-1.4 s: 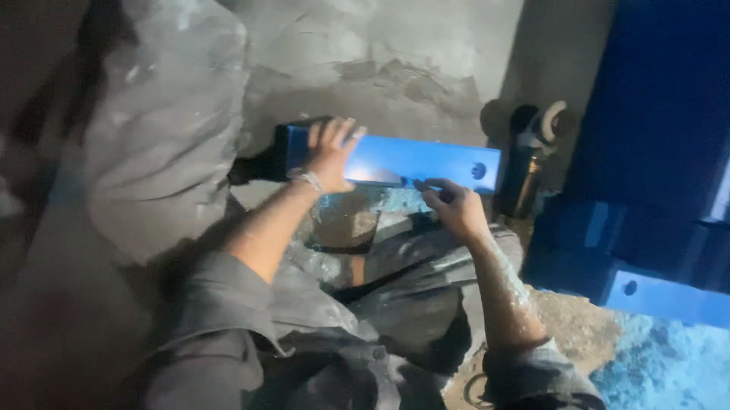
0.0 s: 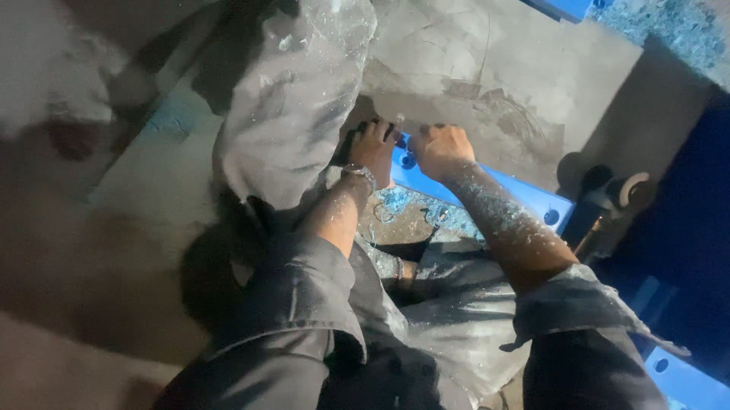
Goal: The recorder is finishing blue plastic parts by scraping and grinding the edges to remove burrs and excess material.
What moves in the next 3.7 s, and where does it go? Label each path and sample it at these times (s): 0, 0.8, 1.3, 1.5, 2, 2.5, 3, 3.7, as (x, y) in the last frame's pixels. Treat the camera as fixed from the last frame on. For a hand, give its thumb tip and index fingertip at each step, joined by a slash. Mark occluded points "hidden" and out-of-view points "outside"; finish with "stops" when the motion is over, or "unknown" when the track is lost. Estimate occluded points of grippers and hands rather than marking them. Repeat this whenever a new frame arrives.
blue plastic plate with two holes: (471, 184) (474, 182) (485, 184) (484, 184) (466, 187) (445, 204) (457, 196) (439, 176)
small dark scraper blade: (406, 142) (398, 167) (416, 140) (435, 163) (452, 223) hidden hidden (445, 204)
left hand: (389, 182)/(396, 127) (393, 175)/(401, 122) (397, 167)/(404, 125) (399, 167)/(409, 122) (397, 192)/(420, 142) (370, 214)/(369, 182) (411, 202)/(405, 190) (424, 201)/(414, 192)
right hand: (419, 150)/(420, 150) (407, 170)/(411, 169) (425, 153)/(438, 146) (440, 160)/(450, 170) (480, 210)/(462, 214) (477, 196)/(463, 207) (498, 203)/(470, 206) (460, 193)/(450, 197)

